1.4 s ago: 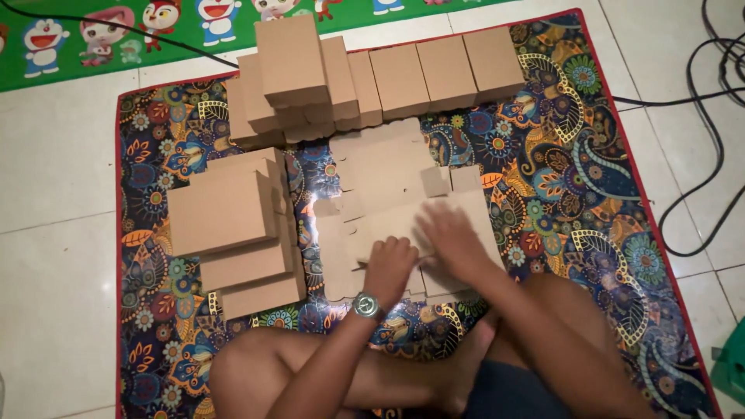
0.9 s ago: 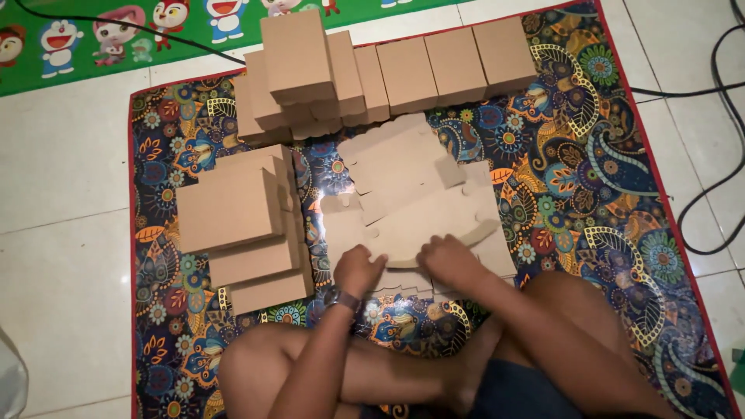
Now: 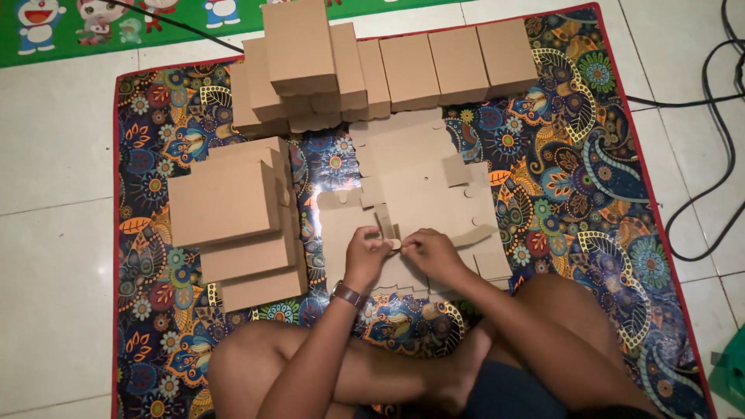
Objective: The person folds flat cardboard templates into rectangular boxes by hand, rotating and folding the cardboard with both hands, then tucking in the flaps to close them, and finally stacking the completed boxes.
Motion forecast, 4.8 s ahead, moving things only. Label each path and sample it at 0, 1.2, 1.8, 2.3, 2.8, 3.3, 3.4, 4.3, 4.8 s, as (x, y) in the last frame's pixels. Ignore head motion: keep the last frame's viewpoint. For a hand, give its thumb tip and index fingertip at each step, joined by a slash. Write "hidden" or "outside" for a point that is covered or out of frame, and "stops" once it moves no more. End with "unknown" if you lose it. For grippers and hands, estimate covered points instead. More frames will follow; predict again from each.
brown cardboard box template: (410, 186) (411, 187) (409, 189) (407, 193) (395, 198) (388, 192) (387, 192) (393, 188) (396, 195)
left hand: (389, 242)/(376, 228) (394, 247)/(387, 240) (395, 244)/(386, 236) (394, 250)/(388, 244) (414, 249)/(402, 234) (417, 239)/(413, 238) (421, 241)/(417, 237) (420, 247)/(422, 232) (416, 261)/(430, 244)
right hand: (408, 250)/(404, 249) (407, 252)/(408, 247) (409, 257)/(405, 233) (410, 256)/(392, 239) (442, 247)/(452, 229) (433, 243)/(443, 247) (428, 240)/(436, 246) (431, 243)/(442, 225) (419, 254)/(427, 231)

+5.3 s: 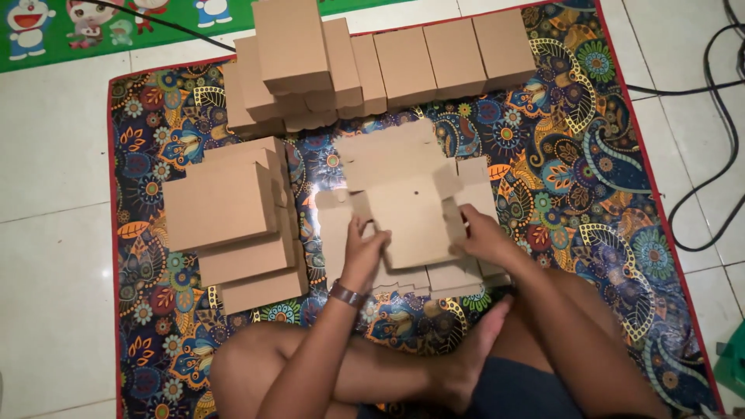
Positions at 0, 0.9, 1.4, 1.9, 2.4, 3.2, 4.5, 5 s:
brown cardboard box template: (404, 196) (428, 200) (424, 206) (422, 210) (420, 218) (425, 216) (392, 212) (374, 214)
left hand: (393, 233)/(354, 213) (443, 270)/(431, 244) (449, 273)/(436, 253) (388, 232)/(386, 229) (380, 228)/(386, 233) (388, 229)/(390, 232) (365, 215)/(326, 204) (409, 234)/(398, 219)
right hand: (457, 243)/(459, 220) (450, 195)/(444, 172) (420, 194)/(428, 172) (405, 226)/(401, 222) (396, 235)/(396, 234) (402, 229)/(401, 224) (423, 222)/(441, 200) (411, 255)/(411, 223)

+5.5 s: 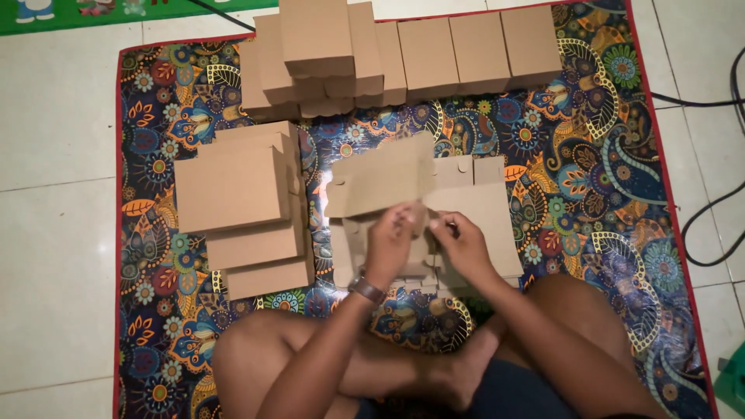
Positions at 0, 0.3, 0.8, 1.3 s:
brown cardboard box template: (384, 209) (388, 211) (388, 212) (420, 205)
left hand: (411, 219)/(412, 203) (422, 230)/(427, 215) (418, 227)/(420, 211) (397, 212)/(388, 193)
right hand: (431, 226)/(434, 228) (437, 223)/(433, 226) (436, 221)/(428, 219) (450, 221)/(455, 204)

